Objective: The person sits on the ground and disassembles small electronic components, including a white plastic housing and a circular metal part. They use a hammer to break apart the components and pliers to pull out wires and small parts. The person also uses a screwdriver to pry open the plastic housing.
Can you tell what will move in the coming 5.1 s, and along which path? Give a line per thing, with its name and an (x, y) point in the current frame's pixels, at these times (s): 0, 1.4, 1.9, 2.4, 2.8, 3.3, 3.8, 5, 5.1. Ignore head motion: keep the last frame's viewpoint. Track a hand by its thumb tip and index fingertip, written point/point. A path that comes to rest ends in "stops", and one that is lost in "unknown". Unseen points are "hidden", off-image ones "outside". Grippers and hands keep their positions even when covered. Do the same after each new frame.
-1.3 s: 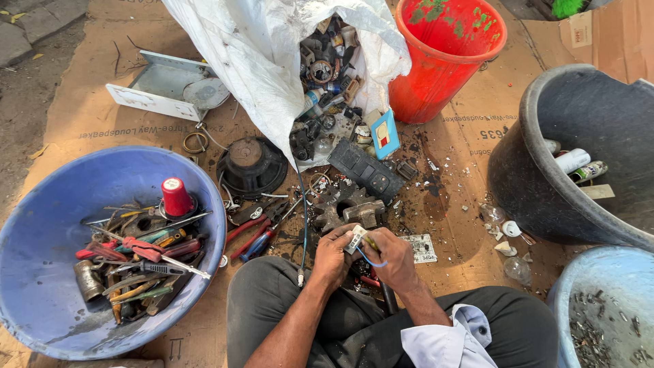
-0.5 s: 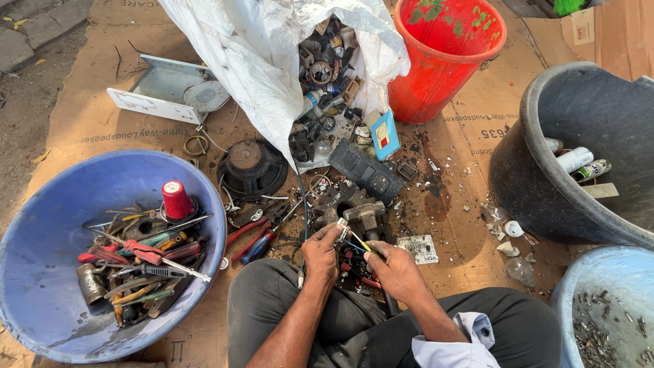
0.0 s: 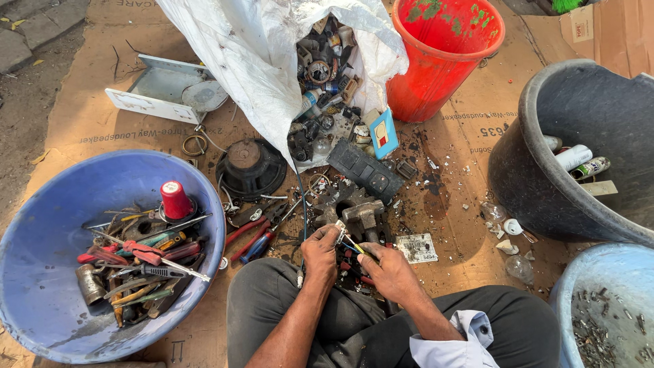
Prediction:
small white plastic switch housing: (340, 231) (340, 231) (339, 232) (345, 238) (350, 239) stops
small yellow-handled screwdriver: (358, 247) (367, 249) (368, 245) (378, 243) (364, 251) (367, 250) (362, 252) stops
left hand: (337, 226)/(339, 226) (341, 229)/(343, 230) (339, 228)/(341, 231) (341, 232)/(348, 232) (345, 234)/(350, 233) (345, 236)/(346, 236) stops
right hand: (360, 258)/(362, 247) (365, 256)/(375, 241) (370, 252)/(375, 236) (364, 243)/(365, 239) (354, 249)/(358, 240) (362, 247)/(363, 249) (361, 248)/(360, 251) (356, 250)/(360, 241) (355, 251)/(360, 238)

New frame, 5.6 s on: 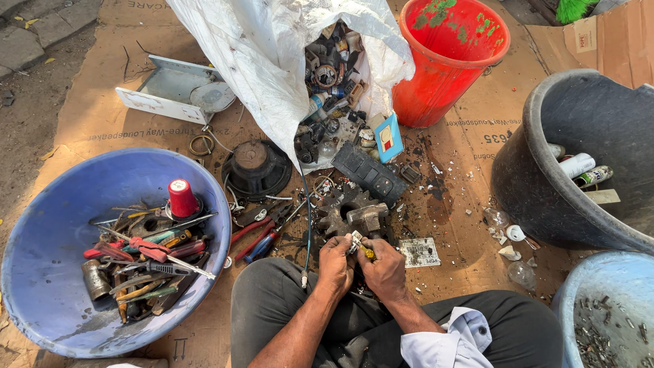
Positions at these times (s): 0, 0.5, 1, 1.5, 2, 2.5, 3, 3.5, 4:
small white plastic switch housing: (354, 242) (354, 243) (352, 243) (355, 244) (354, 245) (349, 241) (349, 238) (357, 239) (381, 257)
small yellow-handled screwdriver: (367, 251) (368, 254) (372, 253) (364, 253) (366, 252) (362, 248) (449, 236) (651, 339) (390, 284)
left hand: (346, 235)/(349, 240) (348, 236)/(349, 240) (343, 233)/(346, 236) (344, 237)/(347, 241) (343, 236)/(349, 241) (339, 230)/(347, 235) (339, 230)/(347, 228) (347, 231)/(355, 231) (380, 264)/(380, 257)
right hand: (360, 249)/(365, 242) (361, 252)/(364, 243) (360, 251)/(363, 244) (356, 252)/(364, 250) (358, 248)/(362, 249) (356, 251)/(360, 251) (430, 234)/(435, 232) (626, 324)/(645, 332) (400, 265)/(387, 259)

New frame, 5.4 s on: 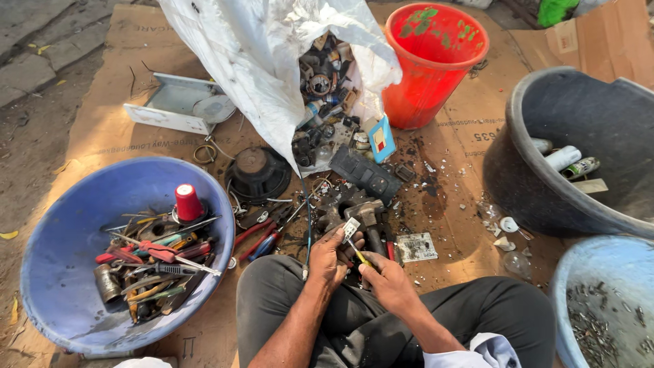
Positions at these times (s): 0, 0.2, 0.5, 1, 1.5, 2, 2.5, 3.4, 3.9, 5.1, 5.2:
right hand: (359, 266)/(354, 256) (361, 266)/(358, 255) (365, 265)/(358, 260) (363, 268)/(363, 254) (369, 271)/(368, 252) (367, 266)/(375, 252) (368, 267)/(376, 251) (363, 257)/(370, 245) (358, 263)/(352, 258) (361, 264)/(369, 260) (363, 266)/(371, 259)

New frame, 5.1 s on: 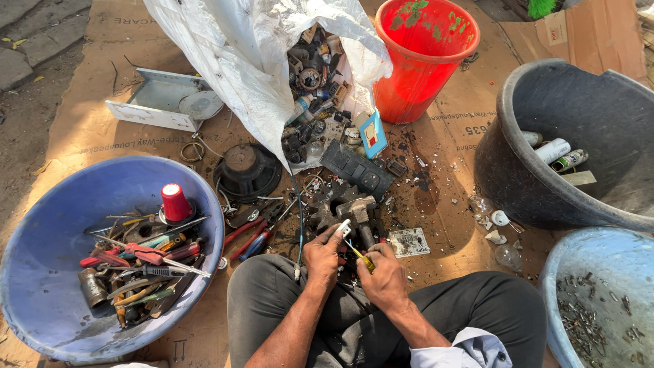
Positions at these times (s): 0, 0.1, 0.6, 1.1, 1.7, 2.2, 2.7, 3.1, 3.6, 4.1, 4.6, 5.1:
small white plastic switch housing: (342, 229) (342, 229) (343, 229) (352, 236) (366, 236) (343, 226) (350, 230) (364, 235) (356, 231) (354, 232) (351, 235) (352, 237)
small yellow-handled screwdriver: (363, 259) (364, 258) (365, 254) (361, 255) (370, 252) (399, 234) (453, 88) (392, 230) (364, 251) (369, 243) stops
left hand: (341, 232)/(341, 225) (341, 232)/(340, 225) (338, 232)/(339, 226) (340, 237)/(348, 233) (356, 236)/(359, 231) (338, 225)/(340, 219) (339, 229)/(347, 223) (357, 236)/(358, 219) (346, 227)/(354, 219) (344, 223)/(353, 219) (342, 227)/(350, 228) (343, 227)/(351, 228)
right hand: (359, 261)/(367, 256) (361, 262)/(369, 255) (367, 261)/(374, 250) (360, 255)/(364, 261) (361, 252)/(366, 258) (382, 239)/(377, 241) (438, 97)/(435, 101) (375, 232)/(374, 223) (353, 249)/(357, 235) (370, 252)/(371, 237) stops

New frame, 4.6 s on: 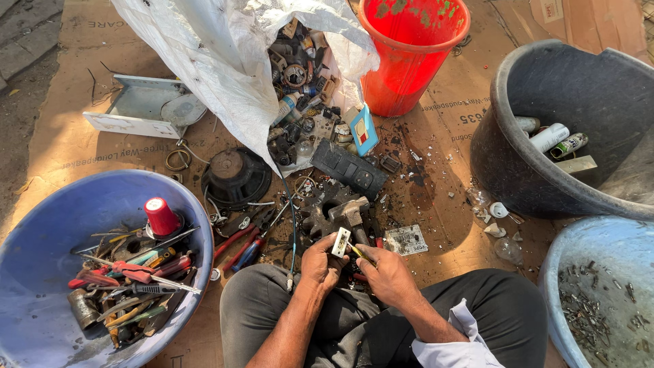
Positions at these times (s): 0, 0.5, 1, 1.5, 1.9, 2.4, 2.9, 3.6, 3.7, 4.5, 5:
small white plastic switch housing: (341, 242) (341, 244) (346, 248) (344, 247) (345, 246) (342, 244) (344, 243) (344, 244) (345, 244) (348, 241) (358, 239)
small yellow-handled screwdriver: (357, 251) (357, 253) (363, 255) (364, 253) (365, 254) (365, 249) (365, 248) (364, 251) (368, 251) (361, 254) (374, 233)
left hand: (331, 234)/(340, 235) (332, 234)/(340, 235) (343, 238)/(347, 237) (341, 237)/(344, 235) (340, 236)/(343, 235) (338, 233)/(340, 231) (338, 234)/(340, 231) (339, 236)/(340, 232) (340, 236)/(342, 233) (332, 236)/(338, 232) (316, 228)/(341, 229)
right hand: (358, 260)/(358, 245) (358, 262)/(358, 246) (368, 266)/(366, 253) (364, 257)/(374, 261) (362, 256)/(372, 255) (363, 253)/(372, 243) (368, 255)/(376, 247) (368, 255)/(375, 243) (372, 256)/(378, 245) (351, 255)/(360, 241) (366, 247)/(360, 242)

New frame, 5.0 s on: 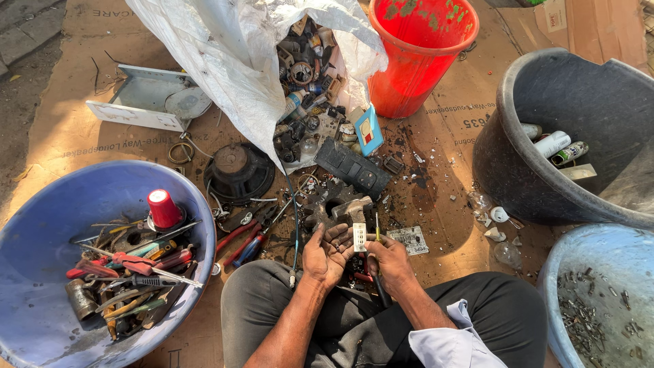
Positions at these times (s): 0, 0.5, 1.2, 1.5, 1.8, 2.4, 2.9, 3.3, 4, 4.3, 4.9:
small white plastic switch housing: (360, 237) (389, 229) hidden hidden hidden hidden hidden hidden hidden hidden hidden
small yellow-handled screwdriver: (377, 231) (410, 233) (407, 270) (406, 289) (490, 293) (456, 224) (388, 220) (393, 225) (404, 232) stops
long blue and black cable: (296, 231) (296, 231) (296, 231) (296, 231) (296, 231) (304, 207) (372, 200) (279, 200) (255, 166) (224, 106) (280, 181)
round white disc part: hidden hidden hidden hidden hidden hidden (297, 148) (334, 177) (330, 170) stops
red-handled pliers: (363, 275) (363, 275) (363, 275) (363, 275) (363, 275) (363, 275) (363, 275) (363, 275) (380, 232) (382, 209) (389, 185)
left hand: (319, 225)/(344, 227) (308, 220)/(340, 220) (353, 252)/(360, 227) (396, 279)/(395, 244) (381, 256)/(377, 239) (296, 236)/(296, 215) (319, 294)/(319, 290) (268, 250)/(280, 250) (239, 201)/(238, 194) (242, 149)/(238, 144) (383, 175)/(378, 176)
right hand: (368, 245)/(361, 240) (391, 242)/(400, 235) (527, 365)/(526, 350) (401, 294)/(399, 277) (473, 290)/(483, 287) (443, 228)/(446, 216) (381, 227)/(385, 226) (390, 234)/(396, 234) (370, 253)/(365, 239) (368, 252)/(363, 239) (363, 263)/(364, 257)

